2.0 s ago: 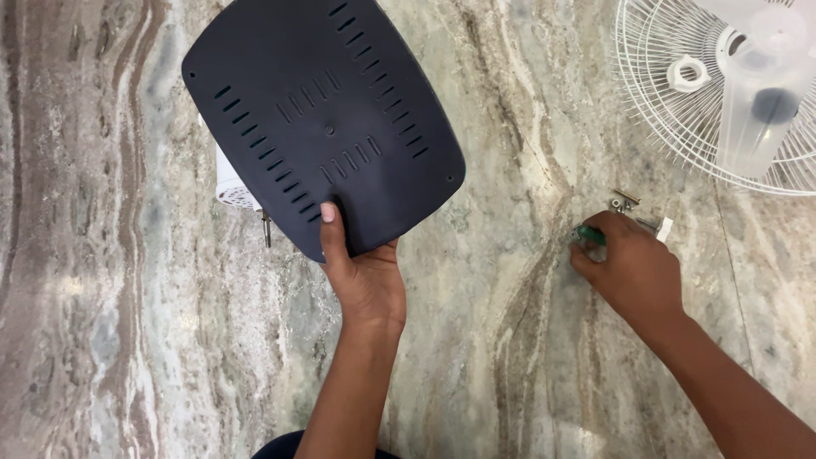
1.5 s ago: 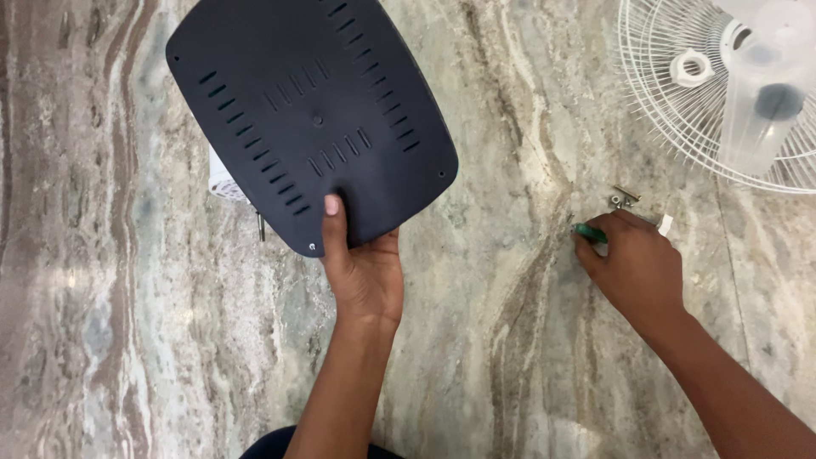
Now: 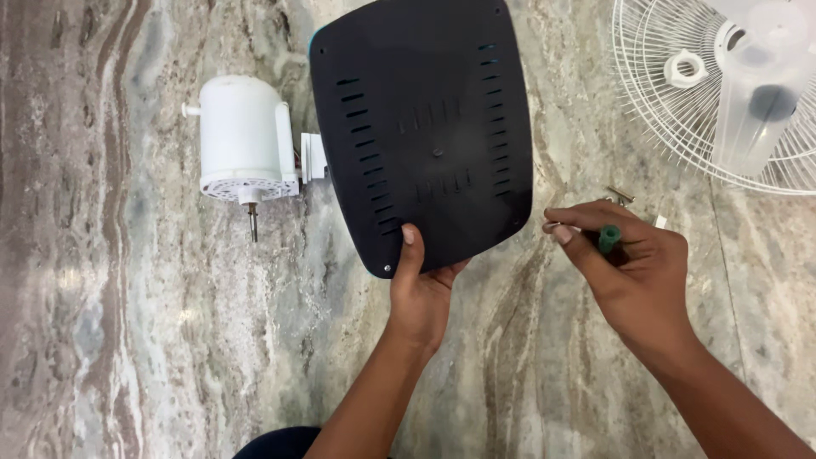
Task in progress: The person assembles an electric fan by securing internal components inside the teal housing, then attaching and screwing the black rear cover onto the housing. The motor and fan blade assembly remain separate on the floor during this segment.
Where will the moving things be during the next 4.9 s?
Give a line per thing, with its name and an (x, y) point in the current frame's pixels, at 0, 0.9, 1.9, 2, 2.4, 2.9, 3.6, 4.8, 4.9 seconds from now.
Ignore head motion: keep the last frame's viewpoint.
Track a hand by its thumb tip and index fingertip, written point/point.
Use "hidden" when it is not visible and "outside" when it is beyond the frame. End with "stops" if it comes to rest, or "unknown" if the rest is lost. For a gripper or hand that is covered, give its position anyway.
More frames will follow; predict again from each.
teal fan base with black cover: (423, 135) (442, 143) (452, 148) (452, 149) (454, 149) (458, 150) (390, 131) (399, 120) (398, 120)
green screwdriver: (609, 237) (584, 243) (572, 259) (574, 258) (572, 259) (572, 258) (599, 230) (544, 212) (544, 212)
small silver screw: (553, 226) (531, 232) (530, 236) (529, 237) (530, 238) (531, 238) (478, 203) (486, 196) (485, 195)
left hand: (407, 227)/(435, 203) (422, 236)/(453, 211) (429, 240)/(457, 214) (429, 240)/(452, 212) (429, 243)/(452, 214) (433, 241)/(457, 216) (390, 211)/(394, 188) (398, 199)/(409, 183) (398, 198)/(410, 182)
right hand: (562, 233)/(551, 217) (537, 242)/(539, 232) (530, 247)/(538, 232) (531, 246)/(541, 232) (537, 243)/(538, 230) (538, 246)/(540, 235) (578, 226)/(566, 211) (566, 228)/(558, 206) (566, 229)/(558, 205)

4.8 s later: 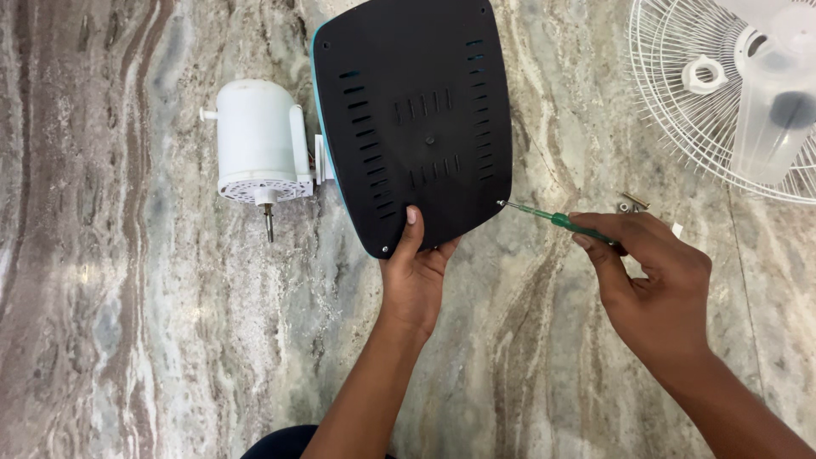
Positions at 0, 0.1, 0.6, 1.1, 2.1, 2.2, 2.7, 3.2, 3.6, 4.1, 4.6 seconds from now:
teal fan base with black cover: (414, 125) (414, 125) (427, 127) (428, 126) (434, 130) (432, 130) (431, 130) (435, 131) (432, 128) (433, 130) (426, 128)
green screwdriver: (561, 221) (560, 220) (556, 227) (561, 227) (553, 230) (555, 229) (552, 223) (547, 236) (552, 228) (546, 228) (546, 234)
right hand: (583, 238)/(575, 215) (583, 239)/(575, 214) (567, 244)/(570, 224) (569, 241)/(576, 218) (565, 245)/(580, 226) (571, 241)/(574, 213) (582, 244)/(581, 219) (567, 242)/(590, 261) (581, 237)/(597, 213) (578, 242)/(583, 220) (576, 242)/(588, 270)

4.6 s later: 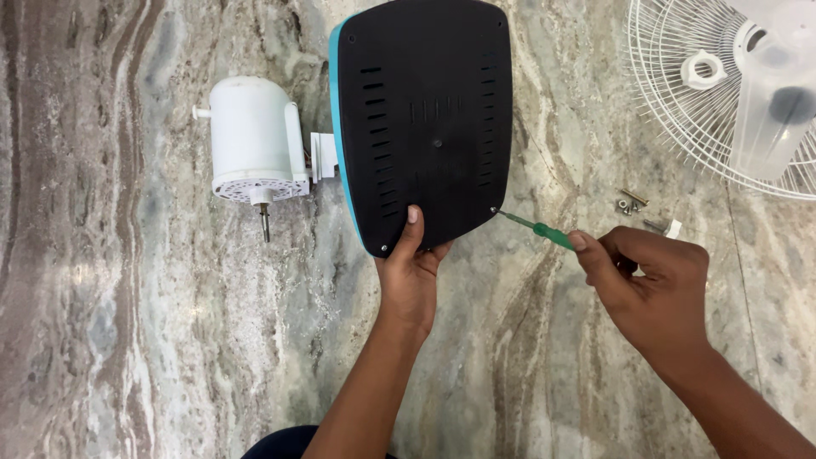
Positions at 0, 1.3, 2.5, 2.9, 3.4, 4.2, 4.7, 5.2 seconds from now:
teal fan base with black cover: (423, 125) (423, 127) (421, 129) (425, 128) (421, 135) (428, 142) (418, 141) (420, 142)
right hand: (575, 239)/(586, 267) (552, 254)/(555, 236) (576, 256)/(575, 230) (565, 254)/(579, 261) (562, 257)/(573, 256) (554, 259)/(566, 255) (564, 250)/(569, 234) (553, 259)/(563, 247)

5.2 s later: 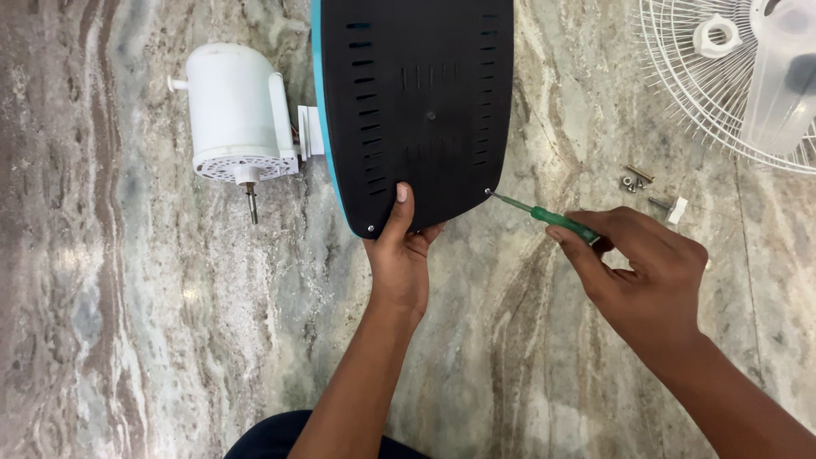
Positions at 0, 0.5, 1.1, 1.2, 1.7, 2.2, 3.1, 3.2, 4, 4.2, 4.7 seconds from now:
green screwdriver: (543, 215) (549, 210) (541, 214) (541, 218) (554, 213) (548, 211) (557, 204) (554, 205) (541, 218) stops
right hand: (556, 231)/(568, 218) (567, 220)/(580, 209) (560, 233)/(572, 222) (559, 233)/(577, 239) (578, 218)/(577, 205) (579, 224)/(579, 204) (586, 215)/(588, 195) (585, 218)/(585, 198) (564, 230)/(575, 222) (567, 230)/(570, 225) (563, 240)/(568, 217)

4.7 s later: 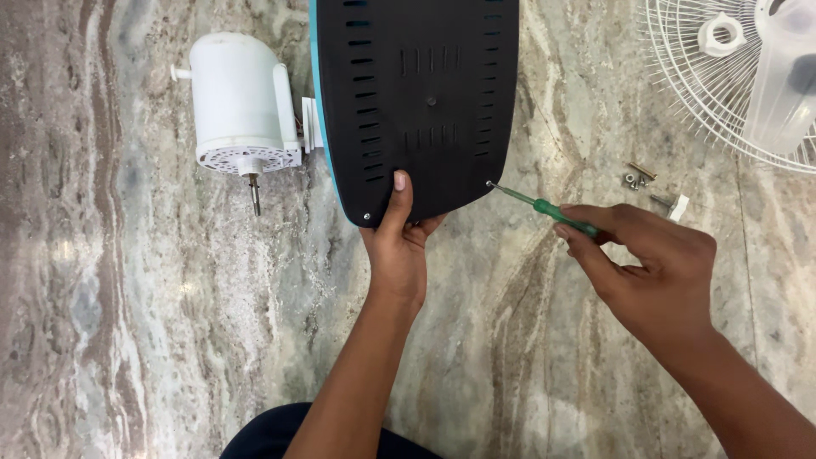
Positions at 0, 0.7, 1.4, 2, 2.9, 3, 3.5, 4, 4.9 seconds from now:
teal fan base with black cover: (416, 92) (412, 93) (424, 102) (456, 103) (456, 105) (456, 105) (462, 114) (466, 121) (462, 104)
green screwdriver: (546, 208) (541, 214) (524, 236) (526, 241) (522, 244) (521, 244) (519, 253) (513, 249) (496, 239)
small silver screw: (488, 184) (486, 184) (472, 208) (476, 217) (475, 218) (475, 218) (474, 225) stops
left hand: (400, 175)/(399, 154) (400, 179)/(400, 158) (394, 180)/(406, 156) (450, 192)/(433, 171) (445, 188)/(441, 173) (443, 188)/(439, 176) (450, 194)/(449, 192) (456, 199)/(445, 196) (442, 185)/(438, 180)
right hand: (565, 232)/(570, 208) (563, 228)/(564, 221) (526, 251)/(518, 227) (521, 253)/(516, 233) (520, 255)/(515, 236) (517, 255)/(514, 235) (519, 252)/(507, 250) (520, 244)/(499, 257) (508, 257)/(506, 236)

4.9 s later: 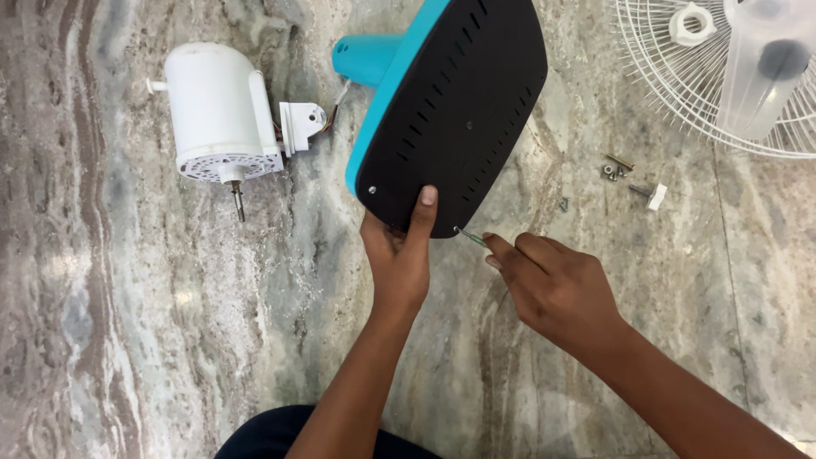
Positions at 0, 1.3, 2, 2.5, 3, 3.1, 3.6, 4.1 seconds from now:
teal fan base with black cover: (446, 110) (433, 101) (436, 102) (449, 113) (457, 115) (458, 118) (464, 116) (495, 152)
green screwdriver: (482, 242) (513, 243) (488, 235) (485, 241) (500, 250) (503, 250) (505, 233) (650, 187)
left hand: (428, 189)/(424, 184) (407, 179)/(412, 185) (413, 181)/(417, 179) (434, 196)/(428, 191) (444, 203)/(433, 192) (445, 205)/(436, 194) (457, 200)/(437, 178) (510, 134)/(477, 61)
right hand: (494, 260)/(492, 239) (510, 256)/(501, 237) (516, 258)/(499, 234) (514, 261)/(491, 238) (495, 258)/(488, 249) (493, 252)/(485, 247) (494, 233)/(490, 231) (657, 204)/(631, 173)

